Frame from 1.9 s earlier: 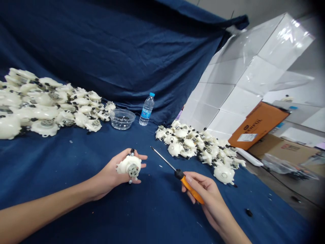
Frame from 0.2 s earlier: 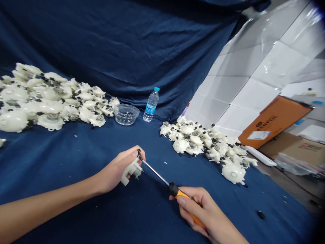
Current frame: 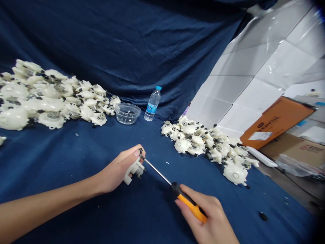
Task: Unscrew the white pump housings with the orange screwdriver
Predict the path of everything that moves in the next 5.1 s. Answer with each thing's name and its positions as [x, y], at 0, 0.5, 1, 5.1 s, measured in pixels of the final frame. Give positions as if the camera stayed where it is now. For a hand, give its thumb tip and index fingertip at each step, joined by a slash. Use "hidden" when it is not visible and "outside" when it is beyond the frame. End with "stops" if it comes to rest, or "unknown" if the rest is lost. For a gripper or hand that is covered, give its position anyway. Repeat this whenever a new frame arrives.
left hand: [142, 148]/[145, 160] [142, 146]/[144, 155] [142, 147]/[143, 154] [144, 151]/[143, 161]
right hand: [177, 201]/[176, 186] [184, 191]/[171, 196] [182, 203]/[177, 184] [186, 206]/[177, 193]

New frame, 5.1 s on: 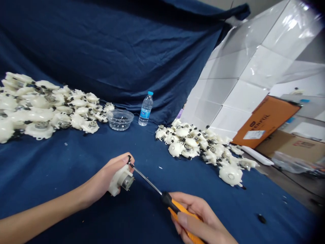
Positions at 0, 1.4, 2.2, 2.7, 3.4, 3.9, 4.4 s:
orange screwdriver: [167, 199] hidden hidden [199, 172] [228, 167] [202, 169] [184, 181]
white pump housing: [161, 133] [161, 133] [161, 133] [161, 133] [164, 134] [136, 151] [138, 170]

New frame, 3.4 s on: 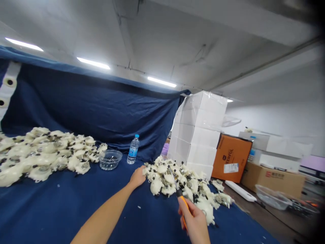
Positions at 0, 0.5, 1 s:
orange screwdriver: [179, 194] [164, 199] [151, 212]
white pump housing: [146, 170] [118, 189] [116, 209]
left hand: [148, 169]/[147, 166] [117, 194]/[120, 179] [114, 194]/[121, 187]
right hand: [178, 195]/[179, 212] [163, 203]/[162, 205] [150, 215]/[150, 213]

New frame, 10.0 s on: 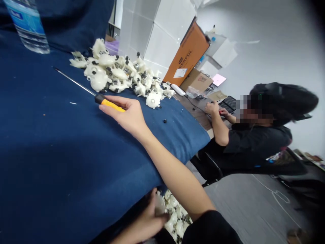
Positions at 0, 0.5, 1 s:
orange screwdriver: hidden [103, 97] [152, 86]

